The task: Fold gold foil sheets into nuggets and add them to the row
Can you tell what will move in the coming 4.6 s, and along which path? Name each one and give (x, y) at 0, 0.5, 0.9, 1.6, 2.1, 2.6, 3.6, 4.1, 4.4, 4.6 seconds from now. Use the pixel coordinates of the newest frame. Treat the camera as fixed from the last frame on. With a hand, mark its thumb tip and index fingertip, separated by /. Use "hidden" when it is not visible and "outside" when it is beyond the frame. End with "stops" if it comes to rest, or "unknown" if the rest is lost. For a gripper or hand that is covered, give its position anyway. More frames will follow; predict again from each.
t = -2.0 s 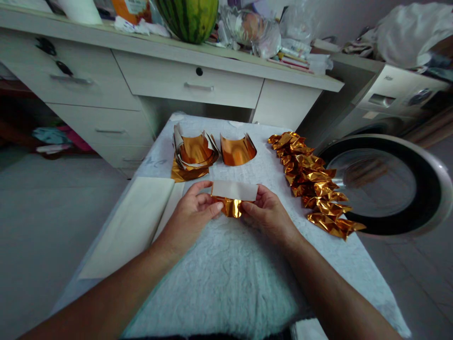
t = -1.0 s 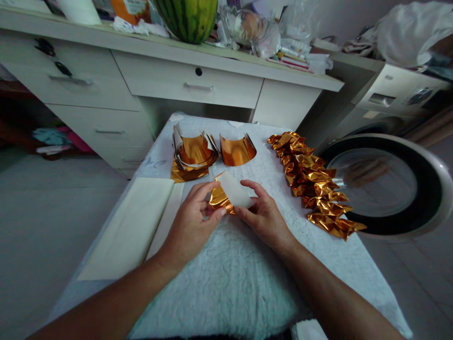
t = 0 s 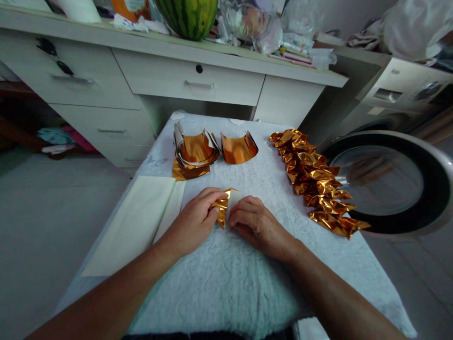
left hand: (216, 207)/(231, 197) (217, 208)/(229, 199) (219, 214)/(230, 202) (218, 215)/(230, 206) (218, 216)/(229, 206) (219, 213)/(229, 208) (217, 215)/(222, 220) (220, 215)/(227, 220) stops
right hand: (235, 225)/(230, 231) (232, 223)/(227, 226) (232, 219)/(228, 223) (232, 216)/(232, 219) (229, 216)/(232, 219) (231, 216)/(232, 213) (234, 218)/(230, 219) (226, 223)/(229, 217) (228, 222)/(231, 215) (235, 218)/(233, 209)

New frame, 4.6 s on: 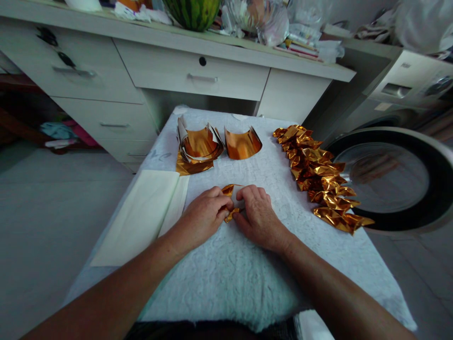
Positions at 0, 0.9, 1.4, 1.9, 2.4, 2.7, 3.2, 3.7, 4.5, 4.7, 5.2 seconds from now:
left hand: (225, 210)/(230, 215) (227, 213)/(232, 215) (224, 215)/(224, 213) (221, 218)/(228, 216) (217, 208)/(228, 206) (217, 207)/(227, 210) (225, 209)/(229, 209) (226, 211)/(232, 214) (229, 225)/(232, 222) (225, 219)/(229, 216) (223, 213)/(230, 218)
right hand: (239, 213)/(237, 204) (249, 201)/(239, 181) (243, 195)/(233, 196) (242, 200)/(239, 197) (250, 202)/(244, 203) (248, 207)/(242, 209) (249, 210)/(240, 215) (250, 235)/(243, 219) (256, 228)/(245, 225) (253, 225)/(247, 228) (248, 219)/(248, 222)

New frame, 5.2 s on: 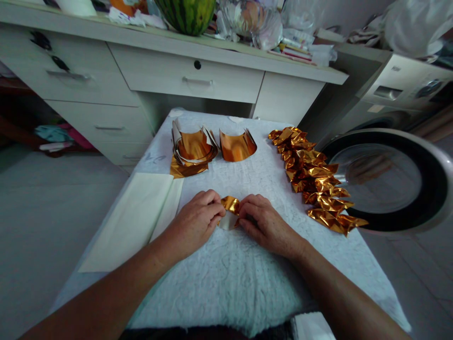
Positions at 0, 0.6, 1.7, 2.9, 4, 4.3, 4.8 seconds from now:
left hand: (217, 215)/(224, 221) (229, 227)/(227, 230) (232, 225)/(229, 232) (233, 227)/(240, 226) (236, 230)/(243, 230) (235, 230)/(241, 229) (233, 228)/(237, 228)
right hand: (242, 221)/(241, 224) (242, 217)/(242, 219) (241, 220)/(241, 222) (250, 213)/(241, 212) (248, 213)/(240, 220) stops

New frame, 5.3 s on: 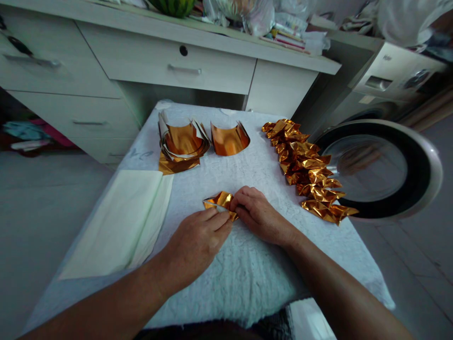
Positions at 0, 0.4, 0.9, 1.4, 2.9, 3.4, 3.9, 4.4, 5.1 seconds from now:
left hand: (226, 226)/(232, 225) (227, 224)/(232, 225) (225, 230)/(229, 229) (222, 231)/(226, 230) (196, 214)/(202, 221) (201, 217)/(214, 215) (210, 210)/(215, 210) (215, 214)/(215, 220) (216, 209)/(213, 216)
right hand: (238, 208)/(232, 213) (240, 211)/(231, 211) (234, 214)/(232, 211) (247, 214)/(235, 210) (235, 219)/(233, 218) (235, 219)/(228, 219) (241, 212)/(234, 214) (238, 212)/(234, 215) (238, 208)/(237, 212)

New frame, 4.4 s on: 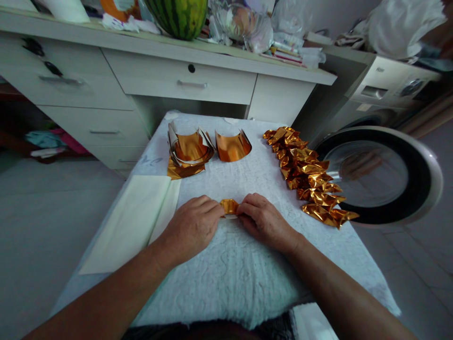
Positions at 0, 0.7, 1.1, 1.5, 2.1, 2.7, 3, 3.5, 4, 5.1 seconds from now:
left hand: (219, 217)/(220, 223) (220, 212)/(217, 219) (218, 210)/(213, 218) (216, 211)/(211, 218) (217, 211)/(213, 213) (221, 214)/(216, 215) (225, 211)/(222, 216) (225, 207)/(223, 219) (221, 209)/(224, 205) (215, 215)/(223, 217)
right hand: (241, 215)/(237, 218) (241, 211)/(240, 215) (240, 208)/(243, 214) (238, 208)/(244, 213) (236, 208)/(244, 213) (238, 208)/(238, 208) (241, 209)/(243, 211) (240, 208)/(242, 215) (240, 207)/(237, 212) (237, 213)/(232, 217)

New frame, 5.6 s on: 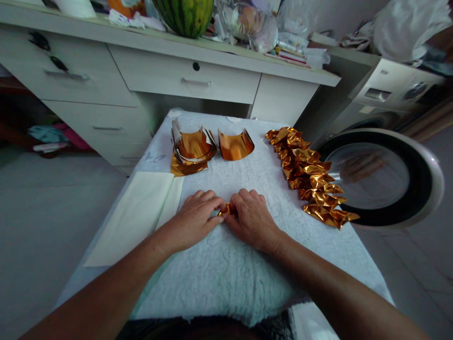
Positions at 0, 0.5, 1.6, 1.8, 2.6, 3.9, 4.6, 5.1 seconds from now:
left hand: (223, 217)/(224, 215) (220, 218)/(223, 215) (217, 218)/(223, 215) (217, 218)/(223, 215) (218, 219)/(224, 216) (223, 212)/(224, 209) (219, 204)/(224, 205) (219, 202)/(226, 198)
right hand: (225, 214)/(233, 212) (231, 214)/(237, 209) (252, 211)/(248, 198) (254, 211)/(247, 198) (251, 213)/(237, 209) (240, 211)/(239, 211) (246, 206)/(239, 204) (245, 204)/(240, 202)

